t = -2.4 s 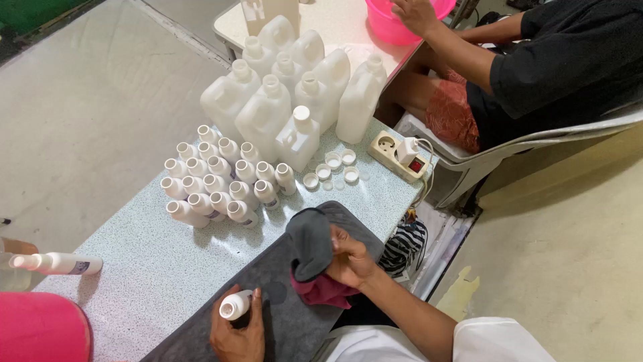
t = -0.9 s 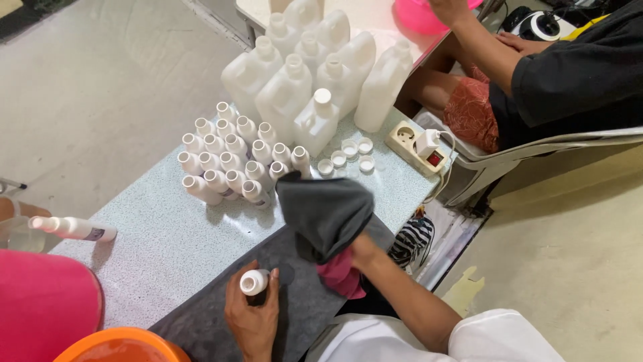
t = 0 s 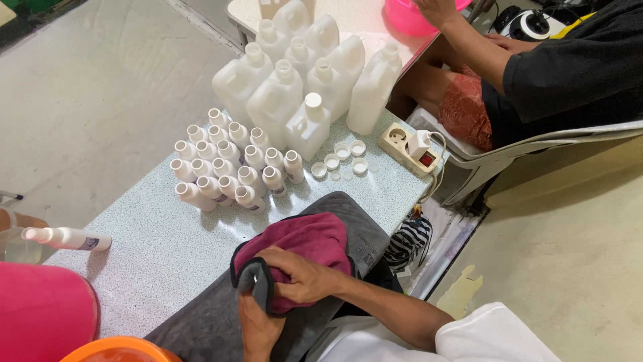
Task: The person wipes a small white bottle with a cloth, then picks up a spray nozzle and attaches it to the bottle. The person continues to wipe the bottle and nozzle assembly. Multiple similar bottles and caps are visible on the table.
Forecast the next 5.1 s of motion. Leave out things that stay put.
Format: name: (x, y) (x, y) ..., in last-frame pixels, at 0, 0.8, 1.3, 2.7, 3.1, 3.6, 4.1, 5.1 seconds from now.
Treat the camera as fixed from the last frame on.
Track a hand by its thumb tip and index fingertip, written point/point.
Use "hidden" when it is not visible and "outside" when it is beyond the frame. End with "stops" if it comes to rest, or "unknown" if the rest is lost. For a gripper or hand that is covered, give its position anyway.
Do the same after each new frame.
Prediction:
small white bottle: hidden hidden hidden (271, 277) (277, 267) (283, 253) (269, 262) (270, 264)
magenta and grey cloth: (293, 251) (304, 258) (307, 259) (303, 272) (307, 271) (303, 268) (292, 280) (292, 269)
left hand: (274, 283)/(269, 268) (263, 277)/(260, 258) (310, 291)/(269, 253) (292, 287)/(280, 268) (298, 292)/(275, 272) (298, 284)/(282, 273) (309, 276)/(278, 251) (291, 277)/(279, 256)
right hand: (265, 283)/(251, 276) (264, 270)/(262, 265) (282, 254)/(271, 252) (275, 302)/(248, 258) (273, 278)/(260, 274) (263, 271)/(254, 263) (258, 299)/(243, 258) (291, 239)/(272, 240)

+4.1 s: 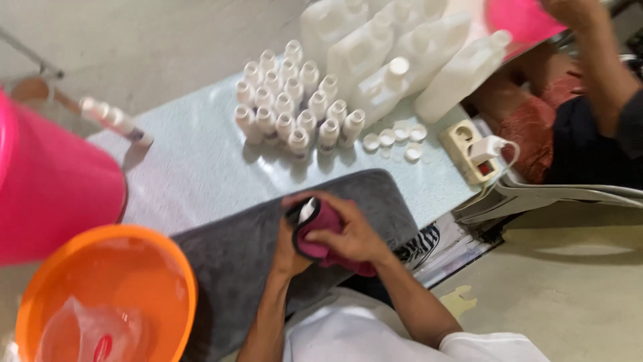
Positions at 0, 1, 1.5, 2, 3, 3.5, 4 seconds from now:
small white bottle: (306, 211) (310, 213) (308, 220) (323, 230) (313, 223) (329, 240) (324, 237)
magenta and grey cloth: (323, 235) (330, 224) (321, 244) (344, 245) (334, 246) (328, 262) (331, 240)
left hand: (333, 239)/(311, 205) (330, 232)/(322, 208) (318, 241)/(318, 222) (338, 258)/(318, 223) (336, 239)/(330, 226) (334, 274)/(325, 222) (336, 257)/(316, 221)
right hand: (295, 240)/(292, 196) (338, 196)/(318, 191) (321, 228)/(295, 209) (378, 199)/(379, 160) (330, 231)/(319, 203) (314, 255)/(307, 249) (306, 240)/(296, 221)

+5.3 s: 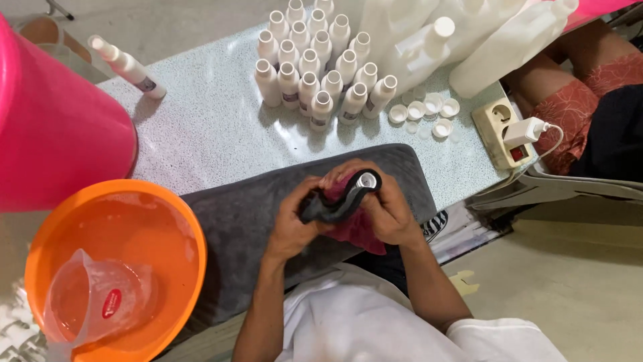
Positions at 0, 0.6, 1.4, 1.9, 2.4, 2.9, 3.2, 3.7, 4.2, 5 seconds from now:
small white bottle: (365, 184) (367, 183) (337, 183) (343, 182) (348, 179) (366, 174) (360, 174) (346, 183) (349, 182) (327, 182)
magenta and grey cloth: (345, 206) (350, 209) (341, 218) (341, 219) (340, 218) (329, 211) (320, 207) (329, 217) (331, 216) (333, 223)
left hand: (338, 224)/(327, 183) (334, 196)/(335, 178) (307, 177)/(326, 184) (311, 178)/(336, 179) (294, 181)/(318, 181) (310, 196)/(303, 198) (289, 196)/(290, 189) (326, 192)/(318, 190) (303, 184)/(303, 187) (344, 202)/(332, 190)
right hand: (351, 193)/(332, 180) (380, 185)/(349, 182) (336, 203)/(328, 163) (330, 211)/(338, 157) (329, 200)/(341, 162) (349, 210)/(362, 158) (344, 206)/(353, 161) (328, 218)/(337, 175) (331, 219)/(343, 155) (328, 219)/(323, 148)

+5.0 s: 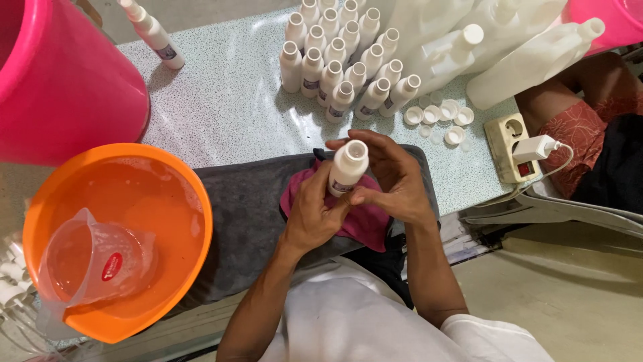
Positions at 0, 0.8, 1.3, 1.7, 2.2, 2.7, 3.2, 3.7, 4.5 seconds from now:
small white bottle: (347, 169) (379, 154) (358, 168) (359, 163) (348, 166) (357, 163) (362, 162) (368, 167) (374, 178)
magenta and grey cloth: (347, 211) (349, 203) (339, 196) (341, 203) (348, 210) (349, 209) (354, 208) (354, 209) (353, 202)
left hand: (360, 191)/(349, 178) (345, 210)/(331, 182) (291, 159)/(286, 154) (326, 188)/(315, 161) (328, 174)/(336, 151) (329, 177)/(337, 156) (360, 183)/(350, 145) (360, 200)/(354, 156) (328, 183)/(336, 162)
right hand: (346, 204)/(348, 134) (357, 175)/(366, 137) (334, 188)/(347, 150) (336, 184)/(345, 149) (337, 185)/(331, 152) (357, 177)/(341, 150) (359, 169)/(349, 147) (359, 183)/(355, 153) (350, 194)/(362, 156)

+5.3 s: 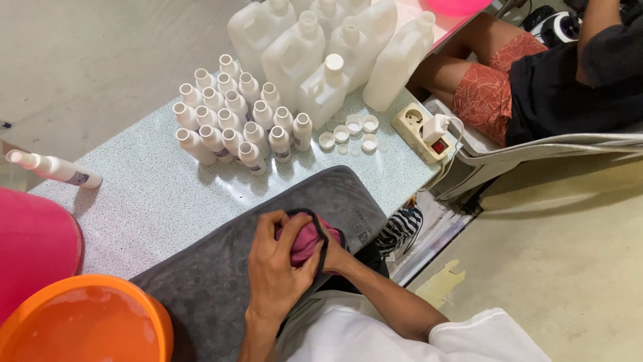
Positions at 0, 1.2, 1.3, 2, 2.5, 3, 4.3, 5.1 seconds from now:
small white bottle: hidden (298, 222) (295, 223) (273, 229) (288, 222) (305, 222) (280, 234) (278, 233)
magenta and grey cloth: (304, 239) (252, 244) (256, 241) (274, 253) (288, 258) (275, 265) (305, 264) (301, 255)
left hand: (317, 243)/(306, 217) (211, 236)/(227, 209) (217, 242)/(221, 212) (250, 245)/(269, 221) (263, 238)/(279, 239) (213, 265)/(202, 249) (288, 250)/(285, 251) (290, 256)/(290, 258)
right hand: (279, 271)/(267, 235) (263, 244)/(260, 201) (274, 272)/(257, 197) (266, 262)/(233, 184) (260, 235)/(253, 194) (303, 250)/(276, 223) (298, 215)/(260, 231) (282, 220)/(256, 233)

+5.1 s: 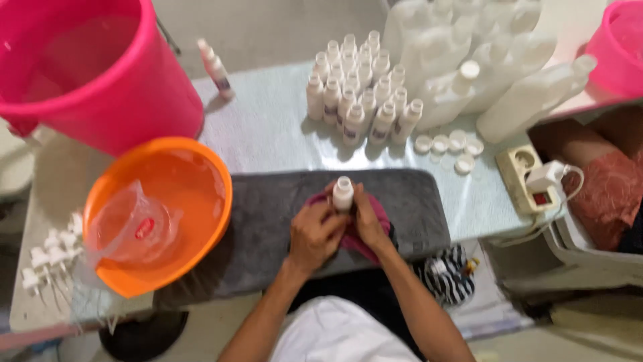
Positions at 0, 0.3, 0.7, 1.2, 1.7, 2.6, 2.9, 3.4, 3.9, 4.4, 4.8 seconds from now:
small white bottle: (343, 197) (343, 198) (344, 197) (341, 204) (338, 200) (323, 170) (324, 173) (321, 178) stops
magenta and grey cloth: (354, 223) (354, 230) (353, 232) (350, 241) (350, 239) (335, 231) (340, 227) (340, 232) (340, 231) (340, 235) (342, 237)
left hand: (344, 219)/(344, 220) (339, 212)/(341, 209) (343, 226)/(350, 213) (328, 216)/(342, 207) (334, 224)/(346, 219) (313, 187)/(325, 177) (313, 189)/(320, 182) (322, 201)/(326, 192) (324, 204)/(330, 200) (319, 199)/(327, 188) (319, 202)/(329, 189)
right hand: (353, 186)/(324, 189) (350, 186)/(324, 192) (355, 193)/(331, 183) (349, 197)/(334, 182) (344, 191)/(330, 179) (330, 170)/(320, 154) (333, 163)/(318, 152) (329, 168)/(313, 162) (328, 171)/(311, 161) (332, 171)/(312, 161) (330, 176)/(310, 161)

